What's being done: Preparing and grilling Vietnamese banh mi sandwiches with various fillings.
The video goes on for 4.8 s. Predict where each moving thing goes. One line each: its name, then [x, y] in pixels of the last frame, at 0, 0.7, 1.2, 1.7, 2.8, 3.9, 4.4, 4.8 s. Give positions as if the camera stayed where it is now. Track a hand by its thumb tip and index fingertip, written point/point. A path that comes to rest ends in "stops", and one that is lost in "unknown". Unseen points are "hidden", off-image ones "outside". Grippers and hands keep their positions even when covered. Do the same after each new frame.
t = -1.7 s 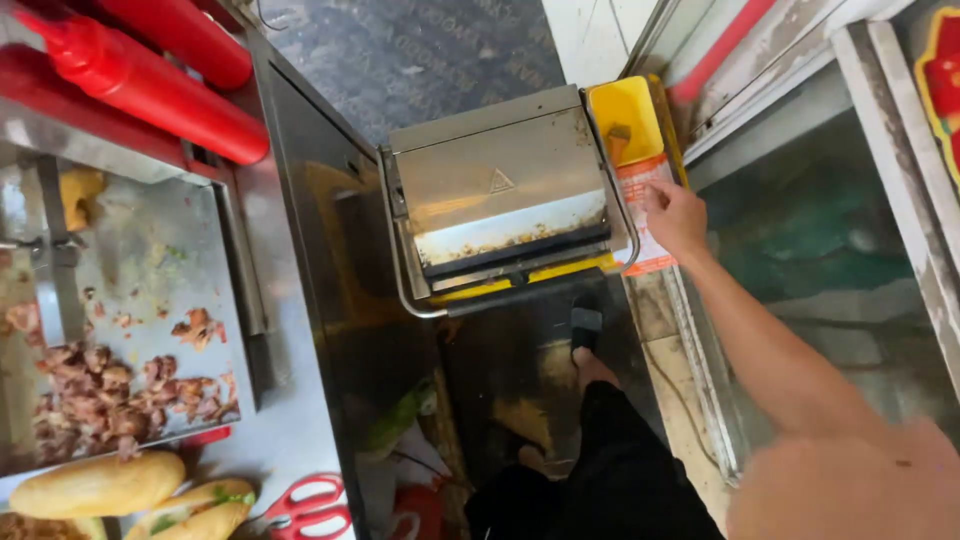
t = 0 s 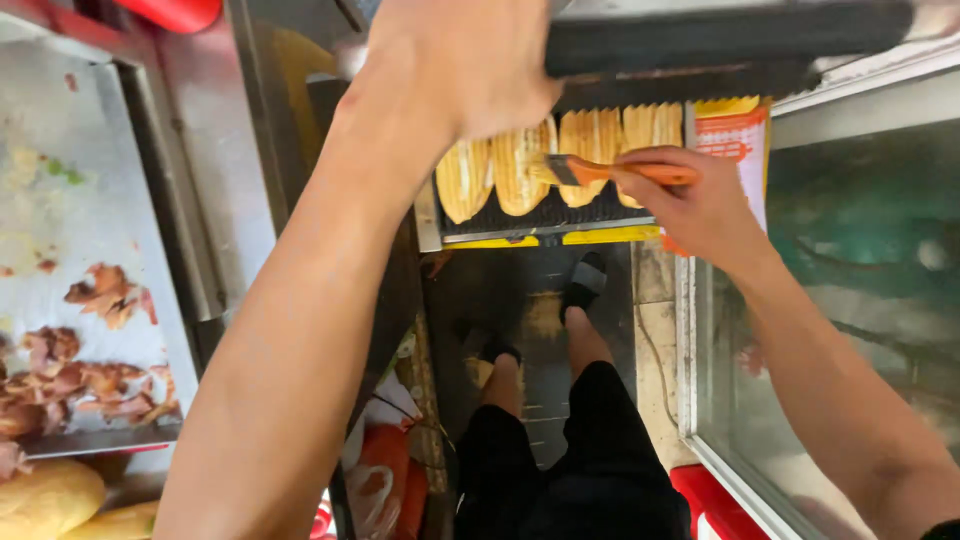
steel sandwich press lid with black handle: [675, 37] hidden hidden [684, 109] [483, 126] [401, 218] [389, 205] [407, 217]
orange basting brush: [607, 172] [604, 182] [621, 213] [640, 285] [641, 260] [652, 166] stops
white and orange paper bag: [730, 158] [730, 158] [730, 158] [730, 158] [730, 158] [730, 158] [730, 158] [675, 296]
right hand: [627, 183]/[626, 165] [597, 183]/[592, 176] [631, 235]/[611, 222] [661, 288]/[643, 260] [650, 260]/[625, 240] [655, 225]/[672, 220] [659, 288]/[659, 301] [634, 296]/[643, 306]

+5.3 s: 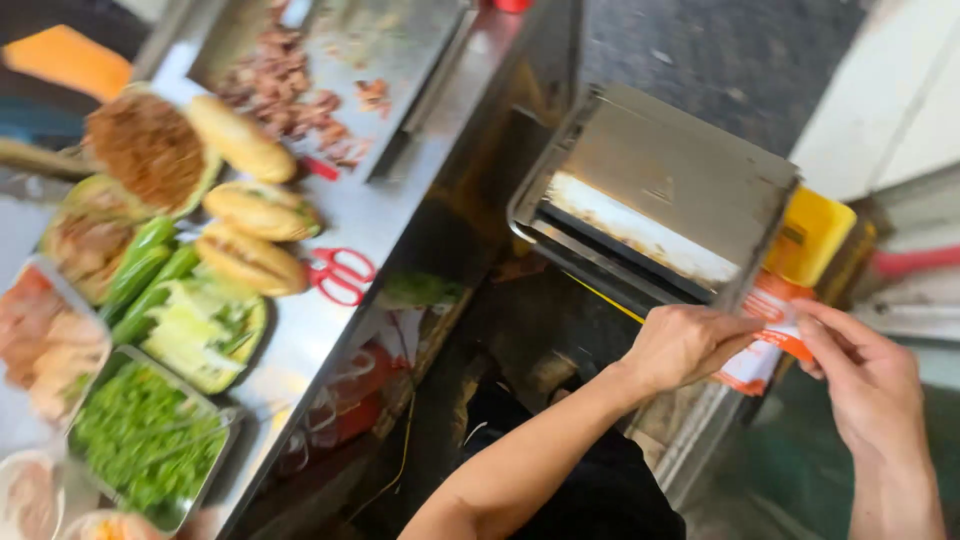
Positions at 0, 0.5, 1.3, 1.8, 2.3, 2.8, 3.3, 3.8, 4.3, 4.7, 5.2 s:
steel sandwich press lid with black handle: [660, 198] [660, 198] [660, 198] [660, 198] [660, 198] [660, 198] [660, 198] [660, 198] [660, 198] [729, 104] [723, 101]
toasted ridged banh mi: hidden hidden hidden hidden hidden hidden hidden hidden hidden [599, 148] [616, 221]
metal tongs: [177, 438] [177, 438] [177, 438] [177, 438] [177, 438] [177, 438] [185, 445] [468, 325] [639, 312] [607, 223] [633, 277]
white and orange paper bag: [773, 333] outside [78, 340] [109, 211] [22, 232] outside [106, 206] [302, 272] [585, 216] [639, 74] [639, 94]
left hand: [738, 342]/[748, 327] [312, 410]/[349, 377] [149, 298]/[159, 314] [90, 213]/[105, 212] [33, 245]/[52, 242] [27, 239]/[23, 232] [100, 198]/[98, 199] [275, 311]/[284, 299] [561, 242]/[562, 227] [609, 99]/[609, 89] [603, 163]/[594, 158]
right hand: [805, 328]/[793, 312] [353, 357]/[351, 345] [128, 292]/[136, 290] [75, 185]/[89, 187] outside outside [181, 462]/[182, 419] [465, 352]/[471, 342] [653, 325]/[648, 330] [615, 246]/[605, 247] [648, 303]/[639, 294]

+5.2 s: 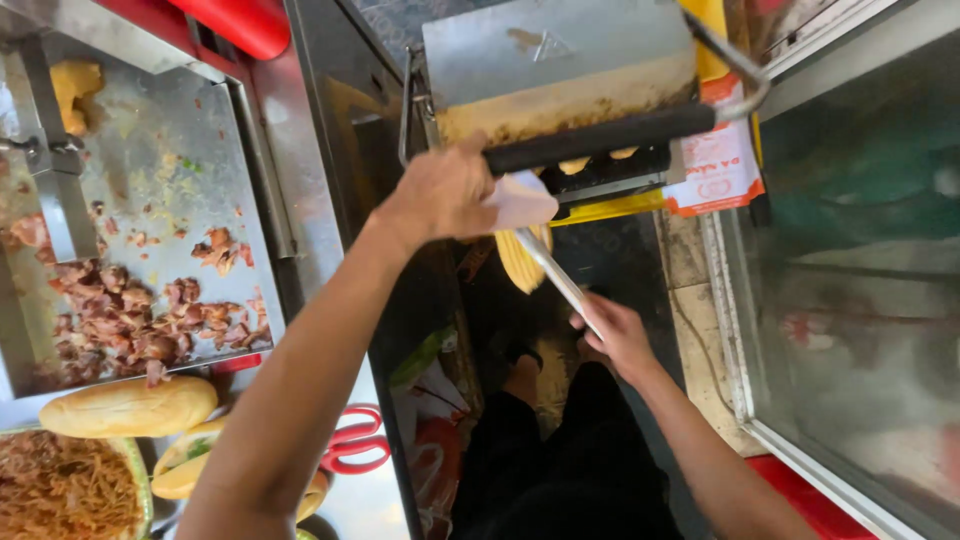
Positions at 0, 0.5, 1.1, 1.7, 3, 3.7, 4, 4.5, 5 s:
steel sandwich press lid with black handle: [558, 72] [582, 213] stops
toasted ridged banh mi: [523, 252] [575, 334] outside outside hidden hidden hidden hidden hidden
metal tongs: [559, 280] [669, 387] outside outside [685, 226] [860, 261] [754, 320] [609, 380] [611, 349]
white and orange paper bag: [519, 201] [505, 305] outside outside hidden hidden hidden hidden hidden
white and orange paper bag: [717, 158] [717, 158] hidden hidden [643, 221] [785, 298] [705, 370] [563, 385] [544, 365]
left hand: [484, 209]/[472, 207] [497, 294]/[481, 307] outside outside outside [767, 321]/[765, 309] [677, 347]/[689, 337] [530, 360]/[542, 356] [516, 359]/[524, 352]
right hand: [590, 307]/[574, 298] [730, 421]/[699, 398] outside/[517, 533] outside [667, 267]/[689, 265] [786, 314]/[790, 295] [707, 341]/[733, 329] [585, 354]/[605, 352] [592, 346]/[606, 333]

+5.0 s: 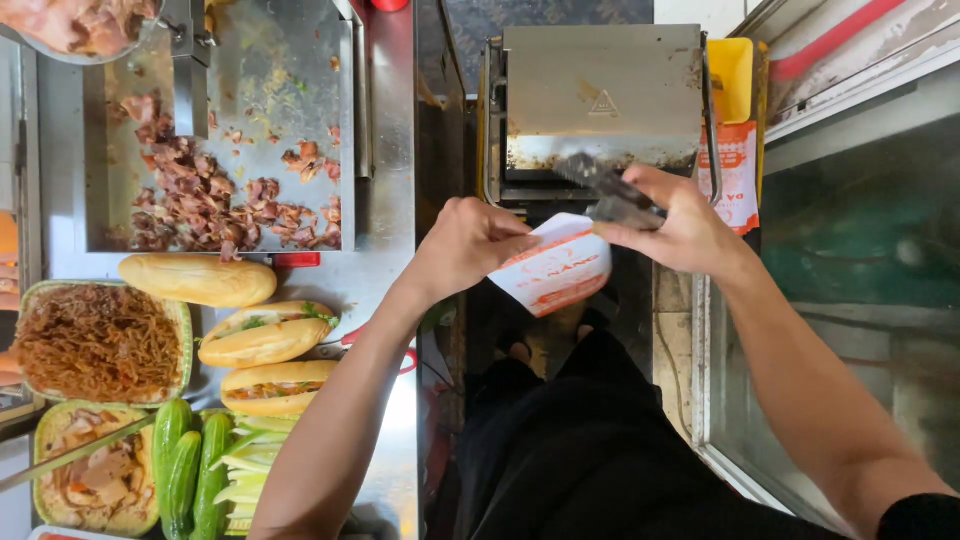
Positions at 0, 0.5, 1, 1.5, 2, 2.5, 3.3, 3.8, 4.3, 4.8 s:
steel sandwich press lid with black handle: [603, 105] [603, 105] [603, 105] [548, 18] [547, 57] [577, 140] [577, 140] [577, 140] [577, 140] [564, 130]
toasted ridged banh mi: hidden hidden hidden [509, 125] [544, 191] [581, 305] outside outside outside outside
metal tongs: [612, 192] [524, 190] [648, 264] [555, 183] [588, 217] [689, 353] outside [99, 346] [137, 310] [137, 310]
white and orange paper bag: [552, 266] [551, 246] [535, 238] [492, 104] [519, 160] [517, 307] outside outside outside outside
filled baguette with green herbs: [267, 333] [267, 333] [267, 333] [267, 333] [267, 333] [267, 333] [267, 333] [267, 333] [87, 498] [572, 340]
left hand: [528, 245]/[535, 242] [528, 246]/[516, 255] [518, 237]/[512, 220] [469, 110]/[459, 108] [492, 175]/[480, 173] [512, 286]/[504, 286] outside outside [405, 462]/[405, 440] [479, 247]/[471, 235]
right hand: [596, 226]/[609, 217] [557, 218]/[589, 226] [644, 307]/[667, 292] [574, 210]/[562, 215] [608, 245]/[600, 234] [741, 393]/[715, 369] outside [149, 400]/[149, 357] [269, 437]/[257, 376] [596, 383]/[604, 348]

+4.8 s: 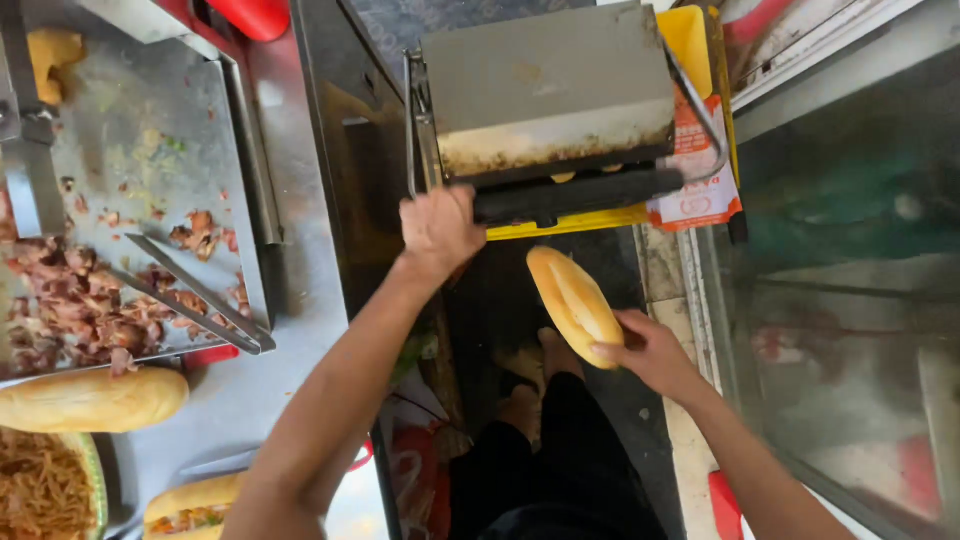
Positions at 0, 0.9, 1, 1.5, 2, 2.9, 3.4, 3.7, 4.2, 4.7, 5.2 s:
steel sandwich press lid with black handle: [547, 98] [526, 91] [520, 123] [457, 235] [512, 94] outside [525, 207] stops
white and orange paper bag: [694, 172] [694, 172] [694, 172] [694, 172] [694, 172] [694, 172] [694, 172] [585, 135] [638, 190] [591, 413] outside
filled baguette with green herbs: [574, 306] hidden hidden hidden hidden [466, 98] hidden hidden hidden hidden hidden
filled baguette with meat: [195, 507] [195, 507] [195, 507] [153, 474] [507, 322] [488, 104] hidden hidden hidden hidden hidden
left hand: [472, 217]/[463, 205] [443, 237]/[448, 220] [445, 262]/[449, 236] [406, 444]/[387, 390] [469, 243]/[463, 204] [453, 85]/[437, 72] [577, 200]/[592, 177] unknown
right hand: [592, 348]/[598, 314] [478, 272]/[474, 257] [428, 311]/[423, 295] outside/[174, 486] [520, 389]/[531, 339] [498, 90]/[510, 83] [640, 157]/[641, 165] [615, 173]/[628, 176] [693, 242]/[689, 205] [590, 436]/[590, 415] outside

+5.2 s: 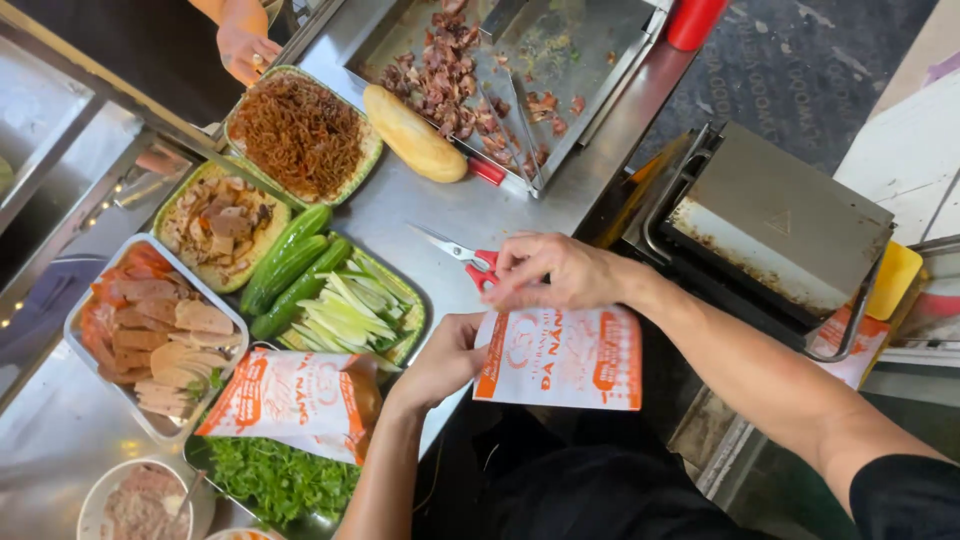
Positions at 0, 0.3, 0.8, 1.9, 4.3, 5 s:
steel sandwich press lid with black handle: [780, 225] [780, 225] [812, 166] [892, 136] [858, 225] [858, 225]
metal tongs: [513, 127] [522, 140] [824, 291] [848, 321] [882, 339] outside
white and orange paper bag: [558, 357] [538, 282] [788, 248] [897, 182] hidden hidden
white and orange paper bag: [847, 345] [847, 345] [847, 345] [847, 345] [859, 323] [948, 384]
left hand: [505, 349]/[516, 337] [542, 350]/[535, 349] [683, 276]/[684, 264] [735, 222]/[724, 216] outside [917, 378]/[912, 384]
right hand: [502, 290]/[493, 283] [527, 177]/[555, 133] [808, 338]/[794, 332] [838, 369]/[820, 361] [860, 378]/[868, 391] [935, 388]/outside

